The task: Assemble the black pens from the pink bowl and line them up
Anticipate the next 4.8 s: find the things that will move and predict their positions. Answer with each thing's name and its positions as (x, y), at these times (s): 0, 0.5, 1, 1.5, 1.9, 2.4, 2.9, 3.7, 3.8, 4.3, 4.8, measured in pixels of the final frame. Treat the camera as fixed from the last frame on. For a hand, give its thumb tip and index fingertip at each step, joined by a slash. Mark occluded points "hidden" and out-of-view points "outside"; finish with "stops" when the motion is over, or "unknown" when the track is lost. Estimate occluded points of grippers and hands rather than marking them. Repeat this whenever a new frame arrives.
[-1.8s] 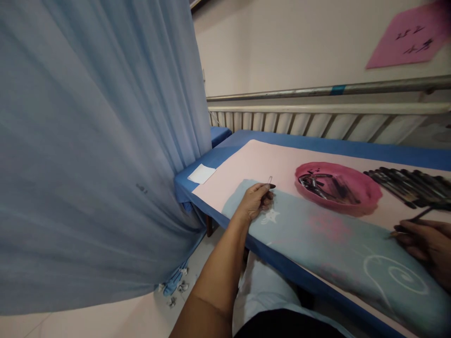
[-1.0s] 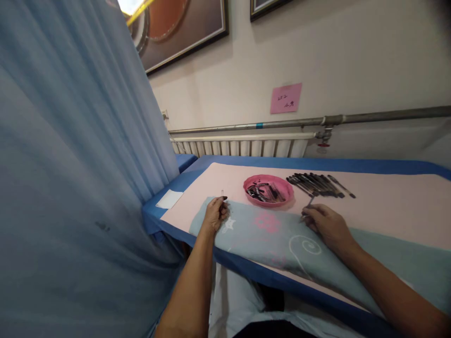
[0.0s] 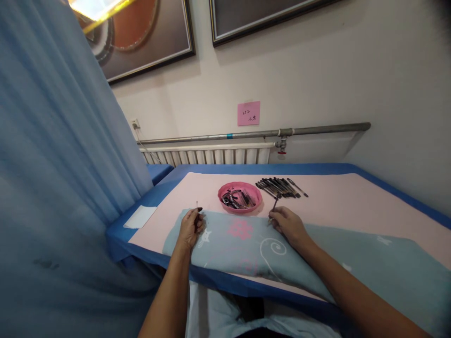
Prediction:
clear pen barrel: (197, 209) (198, 209) (199, 207) (200, 208) (199, 209) (209, 198) (237, 176) (238, 180) (238, 180) (229, 183) (225, 181)
black ink refill: (273, 210) (273, 209) (275, 208) (273, 210) (275, 210) (274, 203) (252, 157) (249, 162) (249, 162) (230, 176) (223, 176)
left hand: (200, 209)/(201, 209) (200, 208)/(201, 208) (202, 209)/(202, 210) (202, 207)/(202, 207) (202, 208)/(203, 208) (210, 197)/(211, 199) (239, 173)/(240, 176) (239, 178)/(240, 182) (239, 178)/(240, 183) (231, 176)/(229, 181) (224, 174)/(224, 177)
right hand: (270, 213)/(271, 214) (269, 212)/(271, 214) (272, 211)/(273, 213) (270, 213)/(272, 214) (272, 213)/(274, 215) (269, 204)/(271, 210) (249, 156)/(248, 159) (246, 164)/(245, 166) (246, 164)/(245, 166) (244, 168)/(242, 171) (237, 194)/(234, 197)

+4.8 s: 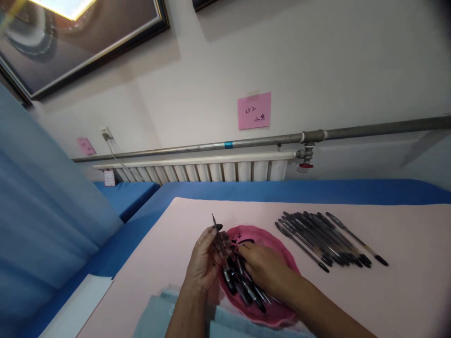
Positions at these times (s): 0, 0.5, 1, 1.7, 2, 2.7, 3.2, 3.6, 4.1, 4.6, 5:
clear pen barrel: (221, 240) (233, 253) (241, 253) (235, 258) (233, 263) (222, 251) (207, 242) (208, 244) (209, 242) (213, 240) (213, 237)
black ink refill: (217, 228) (236, 238) hidden hidden hidden hidden hidden hidden hidden hidden hidden
black pen grip: hidden (255, 217) (247, 229) (240, 241) (237, 247) (225, 234) (205, 225) (207, 225) (205, 223) (205, 224) (199, 228)
left hand: (219, 229)/(219, 229) (238, 238)/(236, 245) (245, 242)/(244, 246) (242, 242)/(240, 243) (241, 243)/(239, 243) (227, 236)/(225, 240) (211, 231)/(209, 232) (212, 232)/(210, 234) (212, 230)/(210, 230) (212, 229)/(212, 229) (216, 234)/(212, 231)
right hand: (246, 258)/(240, 264) (255, 220)/(253, 214) (247, 226)/(248, 220) (242, 237)/(240, 225) (241, 242)/(238, 230) (244, 232)/(242, 222) (243, 257)/(231, 258) (252, 262)/(250, 268) (243, 258)/(237, 260) (236, 269)/(229, 270) (239, 243)/(232, 242)

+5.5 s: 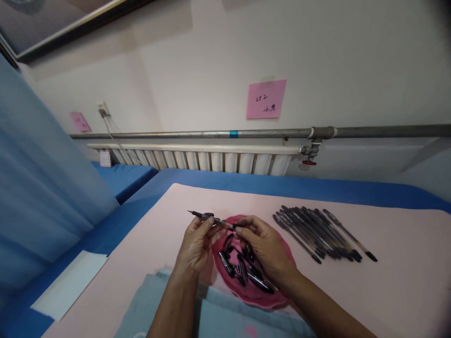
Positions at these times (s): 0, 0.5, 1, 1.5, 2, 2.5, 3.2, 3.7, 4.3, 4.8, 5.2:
clear pen barrel: (214, 221) (214, 221) (215, 223) (213, 220) (215, 222) (214, 222) (208, 222) (208, 227) (212, 229) (228, 235) (239, 241)
black pen grip: (198, 214) (198, 215) (199, 216) (199, 213) (201, 215) (200, 215) (197, 211) (205, 209) (210, 210) (231, 219) (245, 228)
black pen end plug: (233, 227) (233, 228) (234, 229) (231, 227) (236, 230) (234, 230) (221, 242) (212, 250) (214, 252) hidden hidden
left hand: (216, 217)/(212, 217) (218, 217)/(212, 217) (218, 218)/(212, 220) (219, 217)/(214, 220) (220, 218)/(214, 221) (220, 218)/(215, 221) (213, 216)/(212, 216) (216, 220)/(216, 216) (219, 222)/(219, 218) (237, 228)/(235, 235) (248, 238)/(244, 246)
right hand: (236, 227)/(238, 224) (236, 229)/(235, 226) (237, 231)/(233, 231) (233, 228)/(233, 231) (236, 234)/(232, 232) (234, 235)/(230, 234) (247, 222)/(244, 223) (239, 263)/(235, 271) unknown

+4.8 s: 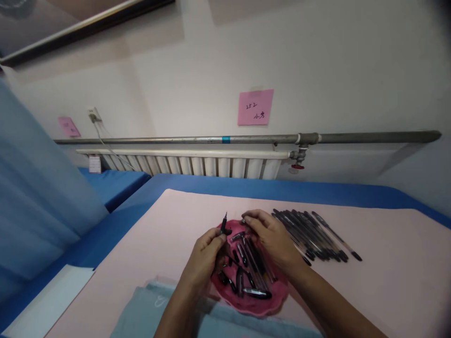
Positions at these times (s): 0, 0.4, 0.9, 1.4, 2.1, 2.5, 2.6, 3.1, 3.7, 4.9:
clear pen barrel: (220, 241) (231, 247) (232, 246) (232, 247) (232, 247) (232, 246) (232, 245) (231, 245) (227, 243) (227, 249)
black pen grip: (223, 224) (236, 233) (237, 232) (236, 232) (237, 233) (236, 232) (236, 231) (235, 232) (230, 228) (233, 233)
silver pen tip cone: (244, 221) (242, 220) (240, 223) (240, 222) (241, 222) (239, 223) (238, 222) (238, 222) (230, 220) (235, 225)
left hand: (229, 234)/(227, 240) (240, 244)/(236, 252) (238, 237)/(235, 254) (236, 237)/(234, 250) (236, 237)/(233, 250) (238, 237)/(237, 247) (237, 236)/(237, 247) (238, 235)/(239, 247) (229, 230)/(226, 245) (236, 236)/(230, 251)
right hand: (245, 217)/(240, 218) (245, 215)/(242, 216) (241, 219)/(238, 220) (240, 222)/(240, 212) (242, 224)/(240, 214) (239, 223)/(238, 212) (239, 223)/(237, 213) (236, 224)/(233, 222) (239, 220)/(231, 220) (235, 224)/(233, 225)

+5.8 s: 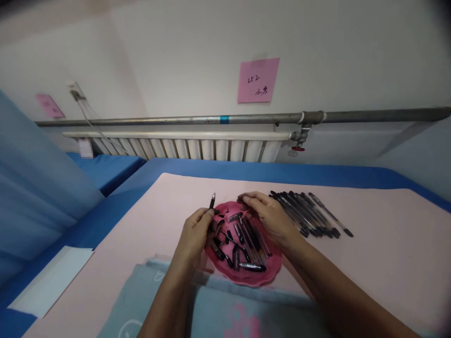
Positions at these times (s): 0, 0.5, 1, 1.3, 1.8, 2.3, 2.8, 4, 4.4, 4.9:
clear pen barrel: (209, 216) (199, 220) (205, 219) (214, 225) (220, 229) (215, 232) (223, 215) hidden hidden hidden
black pen grip: (212, 204) (202, 202) (209, 204) (222, 214) (229, 221) hidden hidden hidden hidden hidden
silver pen tip cone: (214, 195) (203, 194) (211, 197) (225, 206) hidden hidden hidden hidden hidden hidden
clear and black pen cap: hidden hidden hidden (243, 204) (236, 214) (220, 220) (221, 194) hidden hidden hidden
clear pen barrel: hidden hidden hidden hidden hidden hidden hidden hidden (244, 218) (231, 221)
left hand: (217, 209)/(216, 218) (207, 207)/(208, 211) (213, 212)/(213, 218) (224, 214)/(217, 231) (230, 220)/(220, 237) (220, 209)/(221, 234) (229, 211)/(226, 206) (225, 212)/(226, 212) (228, 215)/(227, 219) (236, 223)/(232, 224)
right hand: (242, 197)/(239, 199) (245, 230)/(242, 237) (243, 256)/(243, 261) (244, 203)/(236, 202) (243, 212)/(232, 210) (227, 220)/(219, 206) (224, 225)/(218, 214) (253, 233)/(244, 231) (251, 225)/(243, 215) (234, 234)/(230, 218)

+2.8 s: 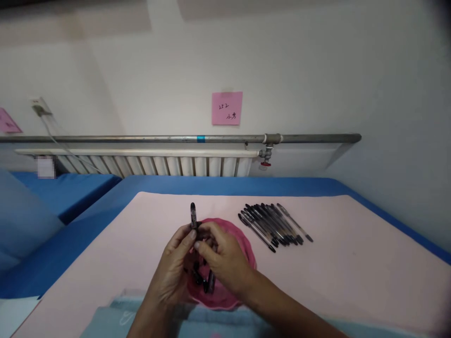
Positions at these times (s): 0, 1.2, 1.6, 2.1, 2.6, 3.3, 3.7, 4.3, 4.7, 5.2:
clear pen barrel: hidden hidden (219, 235) (204, 240) (200, 242) (198, 244) (196, 245) (195, 247) (195, 246) (203, 239)
black ink refill: hidden hidden hidden (196, 240) (163, 228) (160, 227) (160, 228) (161, 227) (162, 227) (198, 225)
left hand: (200, 231)/(199, 225) (197, 232)/(199, 231) (200, 234)/(200, 239) (208, 242)/(205, 243) (163, 219)/(164, 220) (161, 220)/(161, 218) (161, 219)/(162, 218) (162, 219)/(162, 218) (163, 219)/(164, 218) (202, 236)/(204, 233)
right hand: (197, 245)/(191, 234) (227, 250)/(219, 248) (226, 241)/(217, 231) (207, 254)/(203, 238) (208, 249)/(196, 243) (207, 253)/(194, 248) (205, 253)/(193, 251) (206, 253)/(194, 254) (206, 252)/(194, 252) (201, 243)/(197, 234)

